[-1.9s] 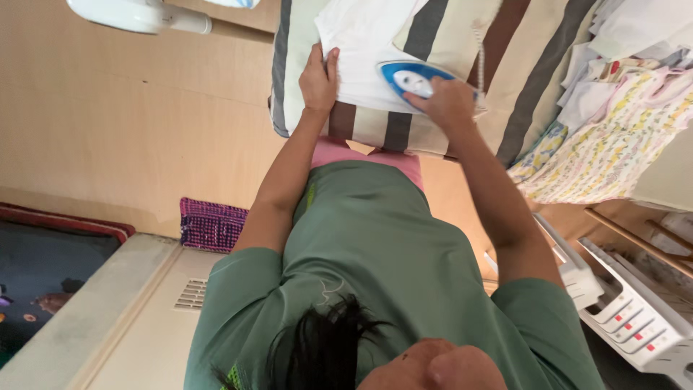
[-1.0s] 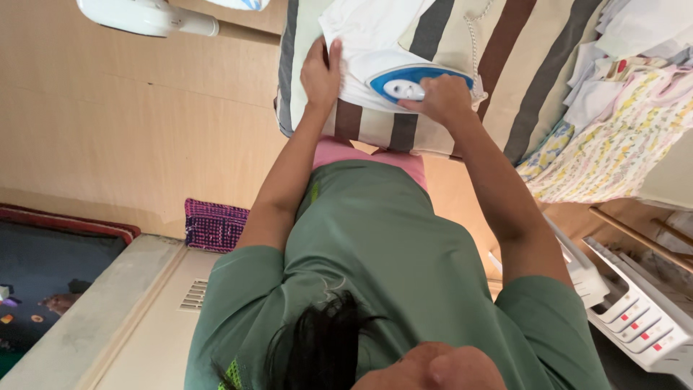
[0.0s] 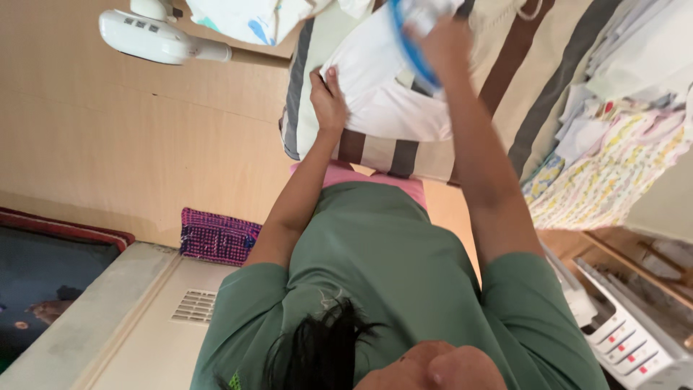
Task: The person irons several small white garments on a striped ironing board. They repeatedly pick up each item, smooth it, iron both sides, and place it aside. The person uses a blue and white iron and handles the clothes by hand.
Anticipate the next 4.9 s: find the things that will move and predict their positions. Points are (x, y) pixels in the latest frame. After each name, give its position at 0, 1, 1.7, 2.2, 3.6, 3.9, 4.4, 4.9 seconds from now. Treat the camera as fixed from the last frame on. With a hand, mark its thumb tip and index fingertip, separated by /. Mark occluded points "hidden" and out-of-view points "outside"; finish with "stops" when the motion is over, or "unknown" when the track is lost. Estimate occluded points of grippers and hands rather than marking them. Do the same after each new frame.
blue and white iron: (418, 37) (390, 79) (427, 47) (432, 46) (446, 126) (442, 126) (417, 118) (440, 103)
plain white baby pants: (377, 78) (381, 64) (379, 77) (376, 79) (378, 78) (377, 78) (373, 78) (379, 77)
left hand: (330, 68)/(327, 66) (332, 73)/(330, 80) (335, 73)/(333, 74) (333, 77)/(328, 76) (348, 82)/(335, 84) (346, 82)/(333, 85) (347, 87)/(333, 88) (349, 88)/(337, 84)
right hand: (403, 26)/(433, 21) (376, 100)/(406, 83) (421, 28)/(438, 51) (421, 33)/(435, 31) (427, 143)/(455, 138) (423, 139)/(449, 138) (405, 117)/(425, 125) (442, 94)/(443, 110)

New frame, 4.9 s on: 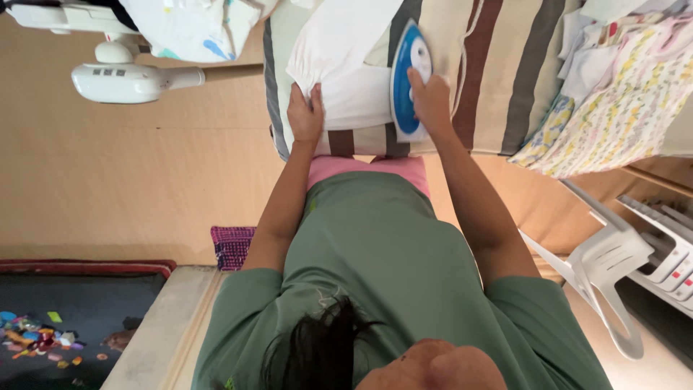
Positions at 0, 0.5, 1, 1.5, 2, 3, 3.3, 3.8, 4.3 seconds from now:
blue and white iron: (412, 80) (418, 86) (405, 99) (369, 94) (362, 101) (394, 106) (492, 32) (498, 24) (578, 19)
plain white baby pants: (344, 67) (343, 65) (340, 64) (335, 60) (337, 61) (340, 63) (347, 69) (420, 70) outside
left hand: (317, 85)/(305, 84) (317, 84)/(304, 79) (307, 83)/(302, 75) (304, 82)/(299, 78) (306, 82)/(301, 85) (311, 83)/(296, 78) (320, 85)/(294, 80) (430, 70)/(390, 13) outside
right hand: (411, 70)/(417, 86) (416, 77)/(421, 96) (395, 94)/(414, 100) (354, 109)/(380, 102) (348, 116)/(372, 109) (382, 104)/(407, 102) (480, 53)/(506, 33) (487, 55)/(511, 35) outside

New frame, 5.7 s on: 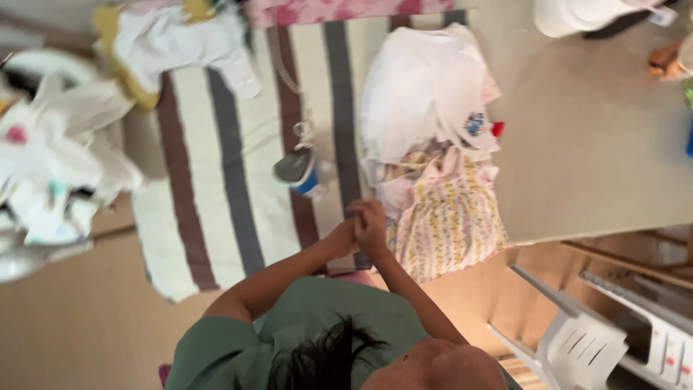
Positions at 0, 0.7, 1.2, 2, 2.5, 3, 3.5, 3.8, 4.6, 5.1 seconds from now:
white baby pants with bear print: (95, 141) (95, 141) (153, 177) (181, 237) (218, 207) (254, 191) (256, 202) (251, 193) (248, 194) (251, 204)
left hand: (366, 238)/(370, 230) (242, 214)/(244, 208) (168, 180)/(160, 181) (153, 217)/(140, 210) (166, 195)/(154, 174) (229, 159)/(219, 146) (200, 206)/(198, 196) (214, 233)/(203, 227) (220, 211)/(219, 217) (226, 230)/(220, 233)
right hand: (358, 217)/(354, 212) (222, 194)/(214, 184) (196, 163)/(184, 145) (247, 209)/(251, 199) (282, 186)/(281, 180) (308, 185)/(308, 166) (268, 256)/(255, 249) (308, 223)/(308, 226) (328, 191)/(331, 192) (352, 184)/(362, 185)

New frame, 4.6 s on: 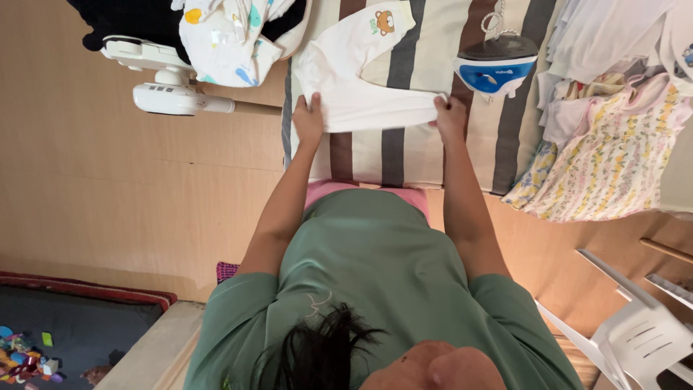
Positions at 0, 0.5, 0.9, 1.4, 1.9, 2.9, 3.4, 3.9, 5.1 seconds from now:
blue and white iron: (496, 67) (496, 67) (471, 45) (382, 111) (380, 107) (360, 134) (376, 124) (399, 117) (418, 120)
white baby pants with bear print: (351, 80) (351, 93) (353, 90) (340, 91) (338, 89) (347, 95) (347, 88) (349, 92) (352, 87)
left hand: (317, 93)/(312, 102) (319, 117)/(311, 119) (317, 115)/(312, 116) (312, 114)/(310, 117) (314, 116)/(311, 115) (317, 115)/(314, 116) (318, 116)/(313, 115) (319, 115)/(316, 115) (307, 79)/(302, 82)
right hand: (437, 97)/(438, 100) (469, 94)/(481, 98) (464, 64)/(480, 50) (375, 131)/(397, 118) (374, 124)/(397, 111) (362, 159)/(379, 142) (368, 138)/(392, 128) (385, 125)/(411, 120) (426, 100)/(440, 111)

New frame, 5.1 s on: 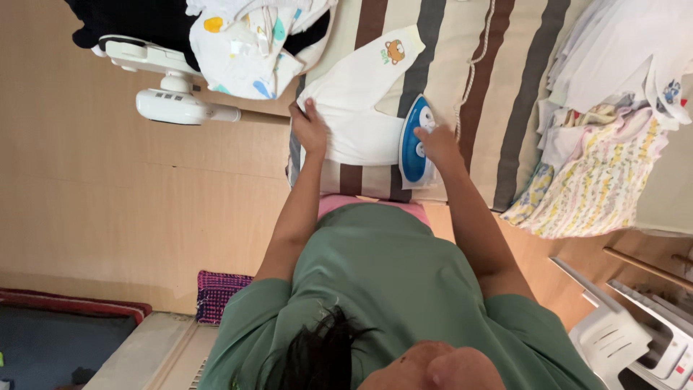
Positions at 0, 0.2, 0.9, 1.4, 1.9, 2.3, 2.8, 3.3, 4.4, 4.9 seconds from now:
blue and white iron: (418, 143) (411, 144) (411, 144) (403, 139) (348, 82) (338, 84) (335, 102) (351, 95) (381, 77) (382, 64)
white baby pants with bear print: (355, 108) (349, 104) (349, 104) (349, 104) (336, 117) (336, 119) (340, 123) (339, 124) (346, 110) (348, 108)
left hand: (309, 98)/(303, 100) (324, 112)/(318, 95) (370, 96)/(369, 67) (343, 109)/(346, 95) (300, 108)/(295, 113) (299, 109)/(295, 114) (295, 110)/(294, 114) (294, 111)/(294, 113) (303, 113)/(297, 115) (303, 113)/(299, 116)
right hand: (421, 123)/(433, 133) (428, 64)/(435, 71) (408, 66)/(424, 75) (406, 136)/(411, 151) (335, 87)/(361, 74) (334, 97)/(358, 83) (334, 119)/(354, 99) (357, 122)/(368, 98) (385, 60)/(388, 82) (383, 52)/(392, 75)

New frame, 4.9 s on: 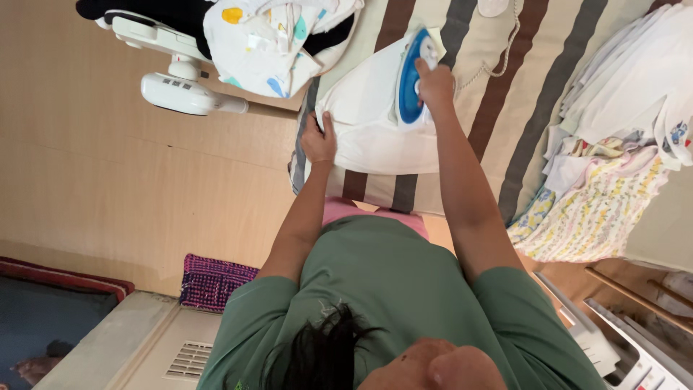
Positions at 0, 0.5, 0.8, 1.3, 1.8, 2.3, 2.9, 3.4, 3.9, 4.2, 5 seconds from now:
blue and white iron: (417, 76) (415, 68) (397, 92) (382, 100) (427, 93) (418, 125) (400, 114) (403, 105) (391, 100) (400, 76) (416, 81)
white baby pants with bear print: (375, 115) (374, 115) (369, 118) (374, 125) (377, 116) (399, 128) (402, 154) (399, 136) (399, 136) (399, 136) (374, 117)
left hand: (327, 114)/(322, 116) (326, 114)/(323, 118) (324, 115)/(322, 118) (325, 112)/(324, 124) (325, 112)/(323, 122) (427, 52)/(432, 45) (449, 74)/(456, 67) (479, 57)/(493, 44) (366, 75)/(372, 73) (335, 123)/(315, 112) (325, 110)/(323, 117)
right hand: (415, 62)/(421, 85) (406, 51)/(424, 58) (389, 82)/(407, 85) (367, 107)/(392, 97) (415, 78)/(435, 89) (413, 117)/(413, 135) (397, 105)/(389, 114) (401, 97)/(393, 105) (391, 90)/(385, 98) (397, 67)/(394, 78) (400, 72)/(422, 78)

